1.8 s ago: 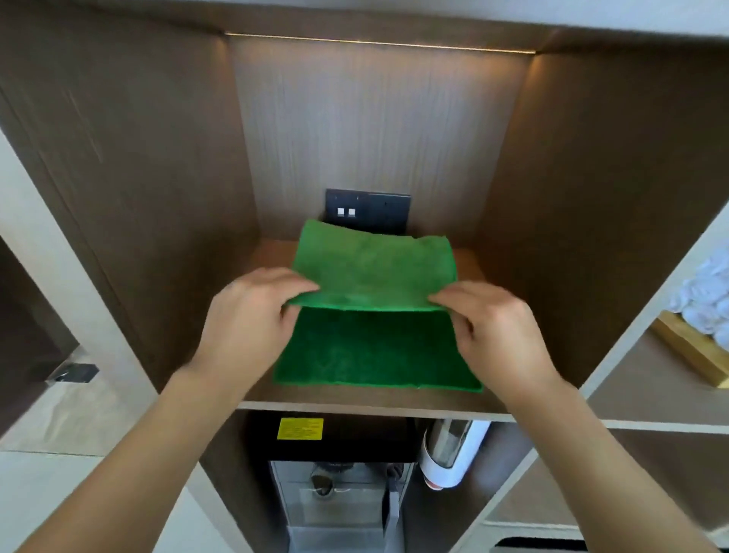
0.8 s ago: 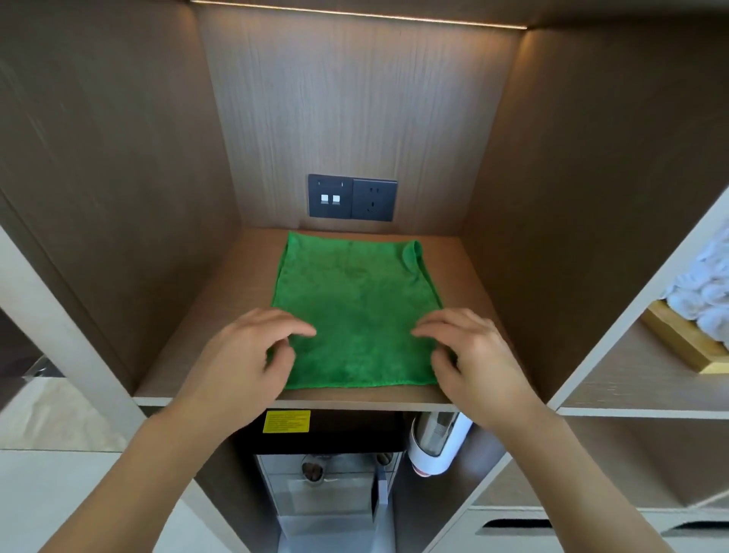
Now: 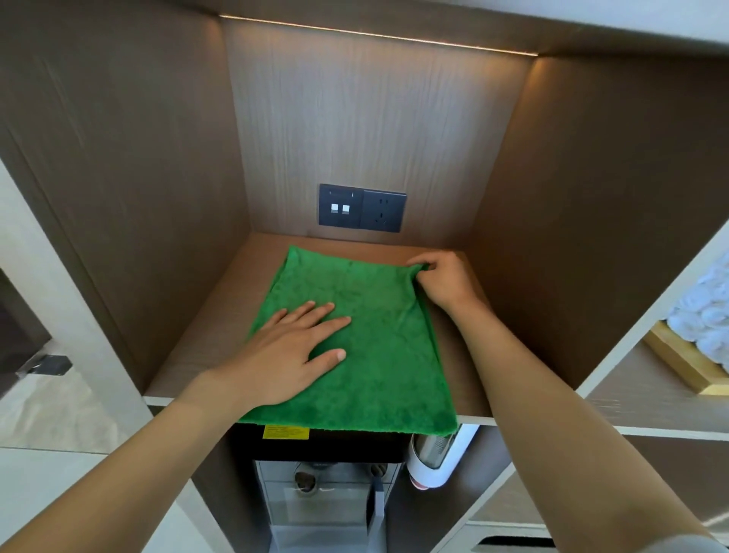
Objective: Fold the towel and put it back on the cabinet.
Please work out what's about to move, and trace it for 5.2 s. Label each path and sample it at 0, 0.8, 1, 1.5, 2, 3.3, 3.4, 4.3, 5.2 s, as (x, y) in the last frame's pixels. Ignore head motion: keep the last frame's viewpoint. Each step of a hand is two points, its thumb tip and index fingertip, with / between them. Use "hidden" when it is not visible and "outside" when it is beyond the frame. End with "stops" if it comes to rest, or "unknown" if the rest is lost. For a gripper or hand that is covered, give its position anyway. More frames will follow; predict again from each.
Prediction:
green towel: (360, 342) (344, 345) (346, 348) (345, 347) (347, 350) (359, 388) (360, 387) (354, 390) (346, 363)
left hand: (343, 350)/(351, 311) (289, 251)/(303, 246) (281, 257)/(299, 243) (280, 243)/(291, 240) (297, 249)/(310, 241) (336, 370)/(336, 326) (331, 373)/(339, 337) (278, 362)/(287, 353) (297, 330)/(310, 303)
right hand: (424, 277)/(410, 267) (436, 276)/(419, 264) (431, 278)/(415, 264) (433, 265)/(425, 256) (420, 268)/(413, 264) (384, 381)/(384, 334) (388, 396)/(389, 350) (442, 357)/(428, 349) (405, 331)/(397, 307)

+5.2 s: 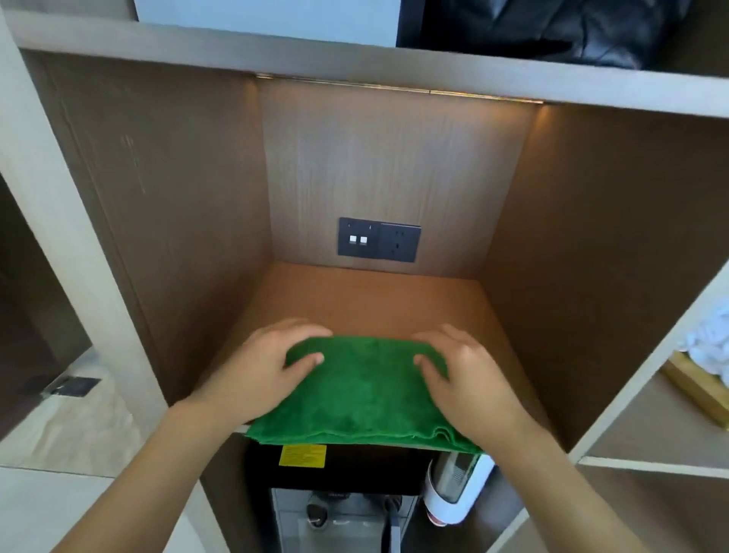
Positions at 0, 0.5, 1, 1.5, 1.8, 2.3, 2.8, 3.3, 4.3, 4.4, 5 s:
green towel: (364, 390) (368, 392) (382, 392) (401, 406) (403, 409) (399, 410) (403, 410) (403, 418) (386, 385) (387, 386) (386, 367)
left hand: (318, 357)/(331, 331) (346, 385)/(337, 365) (375, 373)/(382, 343) (397, 390)/(398, 351) (392, 394)/(394, 352) (391, 389)/(379, 339) (385, 409)/(390, 371) (373, 440)/(378, 393) (357, 374)/(368, 348) (373, 408)/(381, 384) (358, 401)/(377, 378)
right hand: (422, 359)/(414, 336) (402, 367)/(397, 332) (388, 385)/(397, 341) (408, 378)/(417, 343) (421, 388)/(425, 359) (411, 375)/(430, 334) (425, 409)/(412, 369) (435, 447)/(430, 392) (410, 380)/(407, 357) (402, 402)/(395, 377) (416, 393)/(402, 360)

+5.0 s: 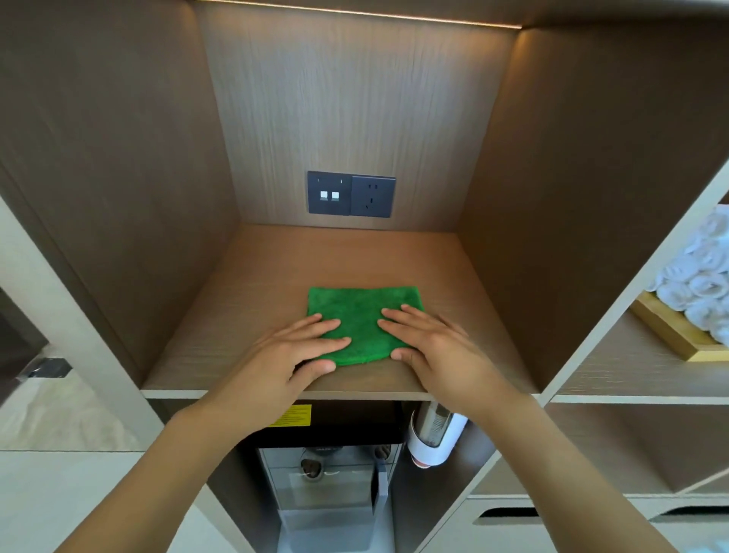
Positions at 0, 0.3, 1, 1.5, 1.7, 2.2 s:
green towel: (362, 324) (383, 292) (418, 257) (428, 240) (428, 239) (422, 239)
left hand: (333, 359)/(353, 335) (352, 324)/(369, 299) (392, 294)/(398, 263) (401, 270)/(407, 245) (401, 269)/(407, 245) (397, 269)/(397, 238)
right hand: (393, 347)/(378, 316) (421, 313)/(406, 289) (412, 290)/(419, 261) (419, 267)/(428, 246) stops

